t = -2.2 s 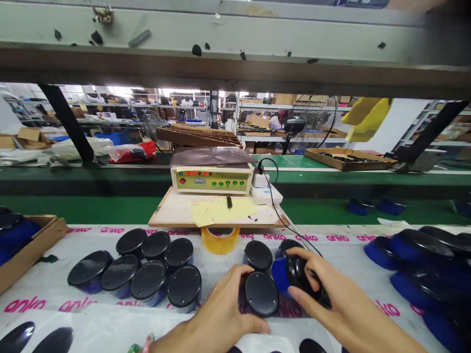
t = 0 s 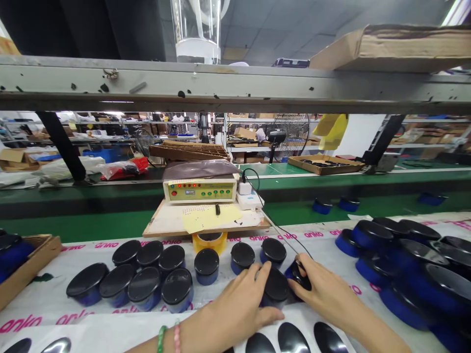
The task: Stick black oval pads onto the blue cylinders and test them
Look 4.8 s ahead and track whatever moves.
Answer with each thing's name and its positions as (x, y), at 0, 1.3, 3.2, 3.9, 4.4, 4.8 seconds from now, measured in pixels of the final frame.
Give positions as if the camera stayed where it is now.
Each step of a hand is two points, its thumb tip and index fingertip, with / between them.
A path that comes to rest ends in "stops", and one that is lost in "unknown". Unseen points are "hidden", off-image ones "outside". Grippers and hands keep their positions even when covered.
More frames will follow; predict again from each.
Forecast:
blue cylinder with black top: (207, 266) (202, 263) (196, 259) stops
blue cylinder with black top: (274, 288) (218, 283) (208, 287) stops
black oval pad: (260, 345) (260, 345) (260, 345) (233, 339) (212, 334) (217, 280)
left hand: (282, 316)/(273, 264) (201, 277)/(218, 247) outside/(182, 331) outside/(165, 337) outside/(163, 337) (211, 316)/(213, 263)
right hand: (295, 274)/(302, 272) (210, 288)/(221, 283) (240, 340)/(224, 337) outside outside (221, 258)/(228, 273)

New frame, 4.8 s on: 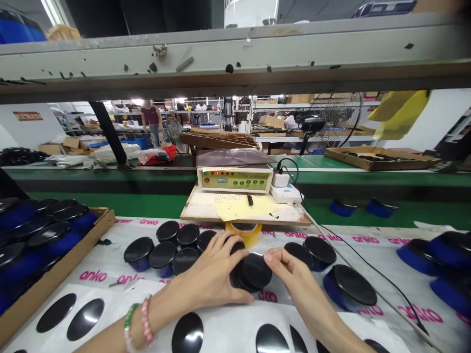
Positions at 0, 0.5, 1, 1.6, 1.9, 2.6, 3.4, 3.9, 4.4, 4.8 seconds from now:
blue cylinder with black top: (297, 257) (297, 257) (297, 257) (297, 257) (297, 257) (280, 258) (266, 255) stops
black oval pad: (187, 334) (187, 334) (187, 334) (187, 334) (187, 334) hidden hidden hidden hidden (269, 248)
left hand: (253, 305)/(252, 253) (253, 305)/(251, 259) (256, 301)/(251, 259) (258, 305)/(251, 256) (255, 311)/(251, 255) (262, 300)/(267, 270) (252, 303)/(253, 287) (228, 340)/(228, 348) (233, 339)/(231, 342) (236, 341)/(234, 340)
right hand: (266, 250)/(272, 266) (258, 254)/(268, 272) (258, 260)/(266, 275) (258, 261)/(264, 273) (257, 263)/(258, 274) (280, 265)/(268, 250) (272, 254)/(268, 248) unknown

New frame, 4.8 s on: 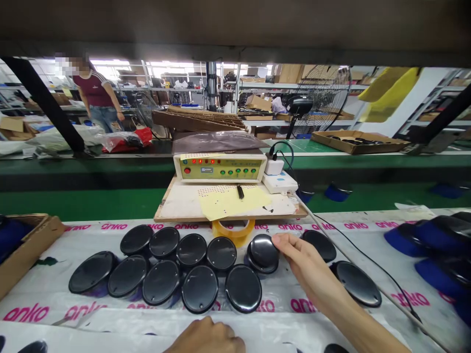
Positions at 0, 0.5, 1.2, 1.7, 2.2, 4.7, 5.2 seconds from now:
blue cylinder with black top: (262, 258) (262, 258) (262, 258) (262, 258) (258, 259) (249, 252) (249, 252)
blue cylinder with black top: (446, 189) (446, 189) (446, 189) (446, 189) (446, 189) (303, 190) (355, 242)
black oval pad: (263, 251) (263, 256) (263, 257) (263, 257) (258, 253) (249, 248) (249, 248)
right hand: (272, 234)/(276, 249) (271, 239)/(279, 256) (269, 240)/(279, 256) (270, 243)/(278, 256) (269, 277)/(252, 241) (315, 192)/(316, 186) (386, 272)/(369, 240)

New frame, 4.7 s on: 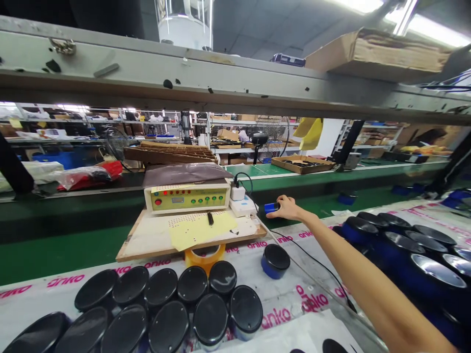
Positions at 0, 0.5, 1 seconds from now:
blue cylinder with black top: (272, 209) (318, 253) (328, 244)
right hand: (274, 211)/(274, 205) (327, 271)/(314, 245) (366, 277)/(330, 249)

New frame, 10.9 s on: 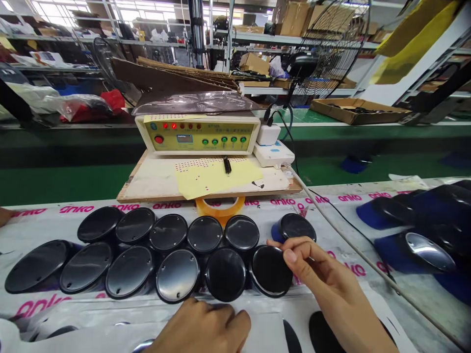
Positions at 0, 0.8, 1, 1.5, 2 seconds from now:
left hand: (235, 352)/(227, 347) outside/(228, 347) outside/(228, 346) outside/(232, 342) outside/(259, 275)

